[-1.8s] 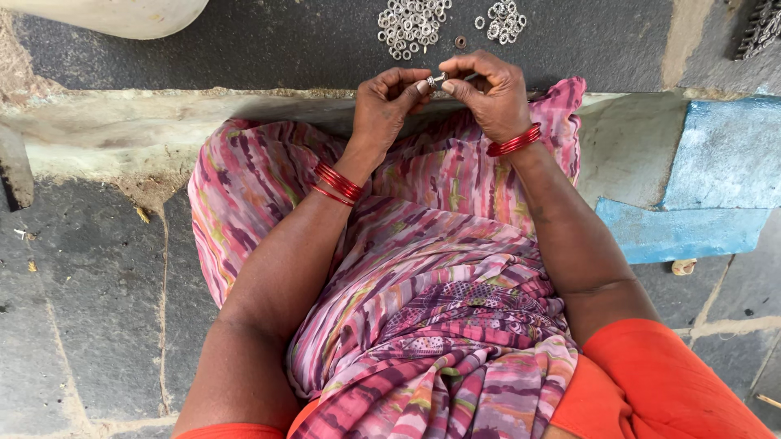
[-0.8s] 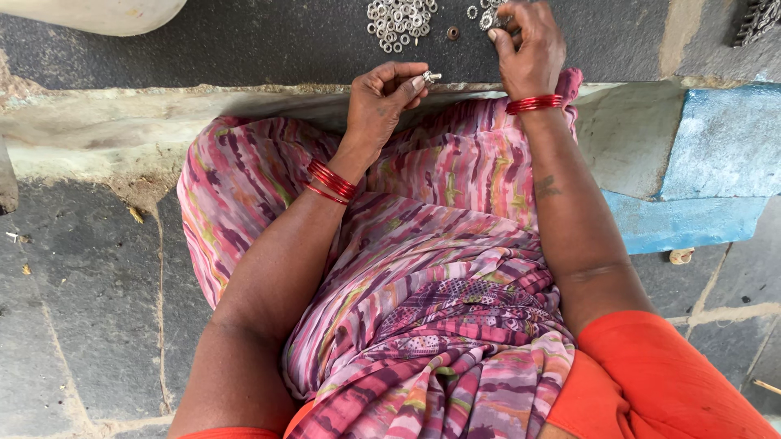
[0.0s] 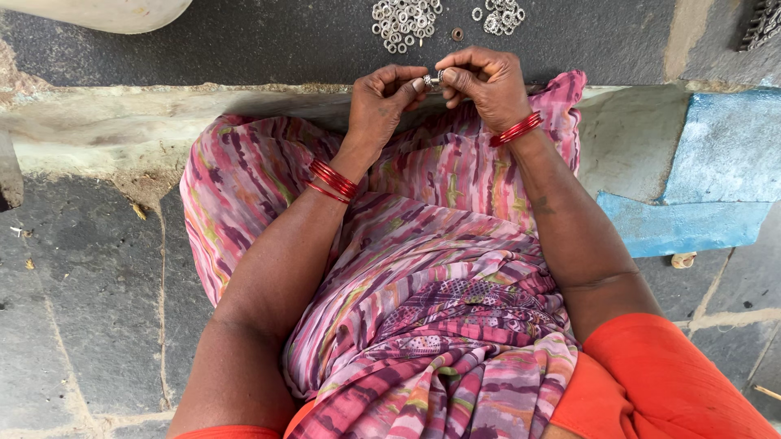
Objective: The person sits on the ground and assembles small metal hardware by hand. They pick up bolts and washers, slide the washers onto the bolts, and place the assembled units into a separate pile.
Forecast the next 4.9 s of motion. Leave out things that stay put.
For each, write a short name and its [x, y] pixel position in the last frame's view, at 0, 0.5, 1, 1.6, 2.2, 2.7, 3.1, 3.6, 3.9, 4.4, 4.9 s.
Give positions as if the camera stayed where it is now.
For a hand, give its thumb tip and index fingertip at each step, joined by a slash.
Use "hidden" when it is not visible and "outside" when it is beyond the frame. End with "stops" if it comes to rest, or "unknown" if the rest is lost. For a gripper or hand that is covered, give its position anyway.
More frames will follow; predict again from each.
small steel washer: hidden hidden hidden hidden [467, 47] [441, 68] [450, 61] [441, 74] hidden hidden hidden
right hand: [446, 70]/[440, 64] [444, 70]/[436, 64] [437, 79]/[435, 67] [496, 31]/[501, 13] [469, 51]/[474, 42] [447, 67]/[443, 58] [455, 61]/[450, 55] [446, 70]/[439, 62] [450, 70]/[443, 57] [479, 41]/[481, 20] [473, 37]/[480, 23]

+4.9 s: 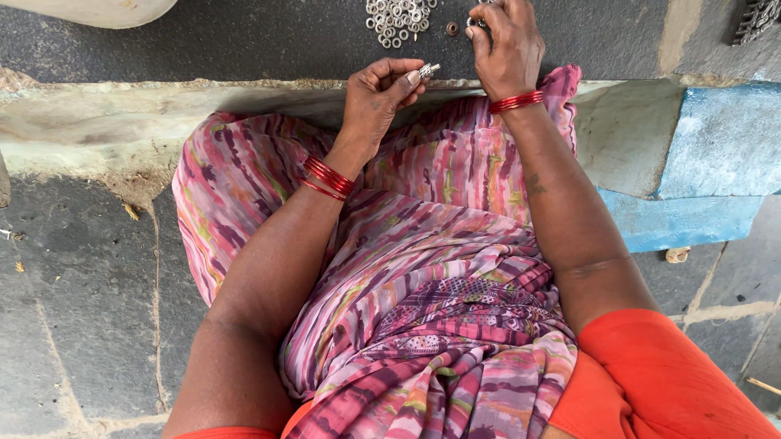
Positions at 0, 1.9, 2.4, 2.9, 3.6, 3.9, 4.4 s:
steel bolt with washers: [427, 71] [428, 66] [426, 57] [434, 52] [433, 90] [432, 108] [442, 134]
left hand: [415, 75]/[420, 63] [414, 70]/[419, 58] [414, 61]/[417, 46] [421, 56]/[424, 41] [420, 92]/[423, 82] [420, 111]/[423, 100] [423, 136]/[429, 129]
right hand: [472, 30]/[479, 15] [468, 42]/[467, 35] unknown

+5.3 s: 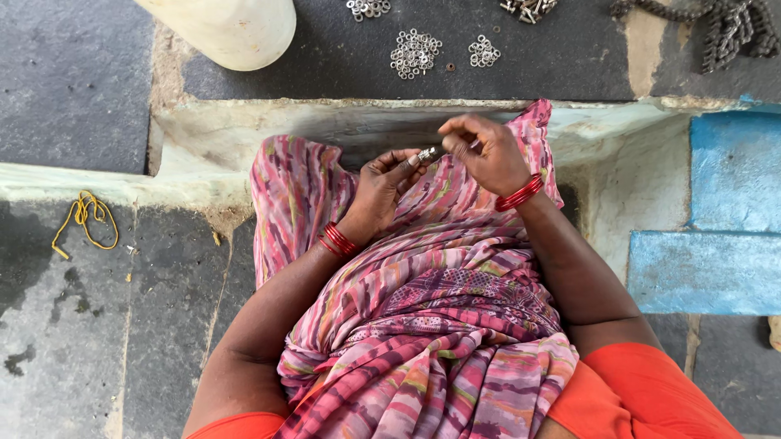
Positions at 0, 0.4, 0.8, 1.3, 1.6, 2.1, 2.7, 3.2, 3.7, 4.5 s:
steel bolt with washers: [427, 155] [425, 137] [426, 132] [525, 43] [520, 30] stops
steel bolt with washers: hidden hidden hidden hidden hidden hidden [496, 32] [401, 113] [391, 100] [396, 112]
left hand: [412, 160]/[417, 155] [411, 157]/[416, 153] [415, 157]/[420, 152] [413, 158]/[422, 154] [414, 158]/[423, 156] [418, 162]/[425, 160] [414, 158]/[422, 153] [399, 120]/[398, 106] [389, 107]/[389, 100] [396, 115]/[392, 111]
right hand: [445, 143]/[444, 136] [439, 151]/[438, 139] [435, 151]/[439, 144] [545, 54]/[546, 50] [553, 59]/[555, 49] [539, 25]/[550, 21] [504, 35]/[511, 35] [410, 116]/[413, 112] [423, 77]/[419, 68] [401, 106]/[401, 98]

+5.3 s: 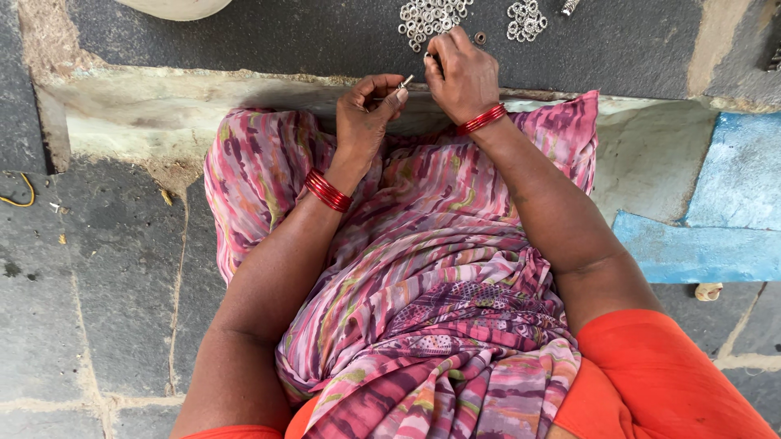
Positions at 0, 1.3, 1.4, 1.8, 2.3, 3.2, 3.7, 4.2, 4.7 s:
small steel washer: hidden hidden hidden [428, 68] [412, 81] [414, 82] hidden hidden hidden
small steel washer: hidden hidden hidden hidden hidden hidden hidden [446, 36] [420, 78]
right hand: [427, 59]/[434, 55] [424, 54]/[426, 48] [429, 56]/[435, 51] [430, 69]/[436, 65] [418, 79]/[412, 71] [420, 85]/[415, 71] [448, 41]/[453, 18] [447, 40]/[454, 37] [423, 79]/[424, 76]

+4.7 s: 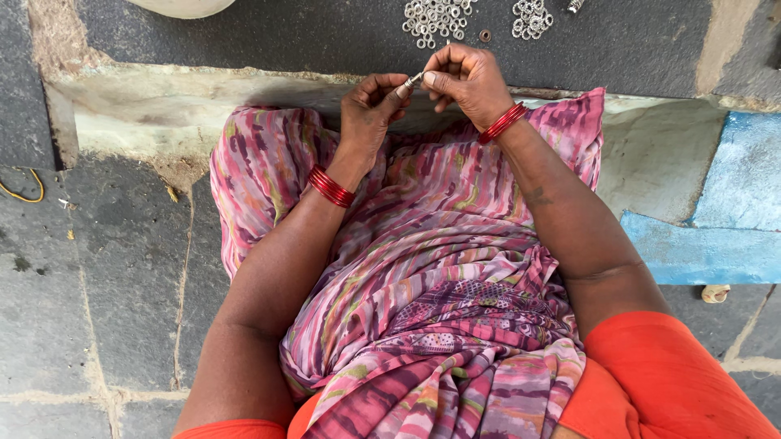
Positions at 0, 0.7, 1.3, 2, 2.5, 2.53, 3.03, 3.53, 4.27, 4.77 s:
small steel washer: hidden hidden hidden hidden [451, 37] [450, 37] [420, 76] [419, 85] hidden hidden
right hand: [426, 75]/[427, 73] [428, 74]/[423, 69] [471, 34]/[469, 30] [453, 40]/[458, 22] [452, 40]/[461, 39] [452, 41]/[460, 40] [420, 79]/[431, 77] [418, 91]/[428, 81] unknown

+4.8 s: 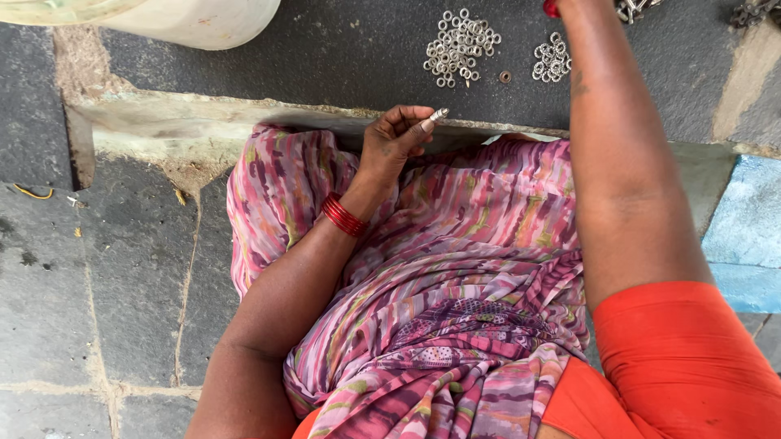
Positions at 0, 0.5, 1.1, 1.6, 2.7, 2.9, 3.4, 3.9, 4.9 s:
steel bolt with washers: [438, 115] [444, 117] [438, 118] [434, 110] [437, 117] [438, 118] [440, 120] [443, 121] [511, 67]

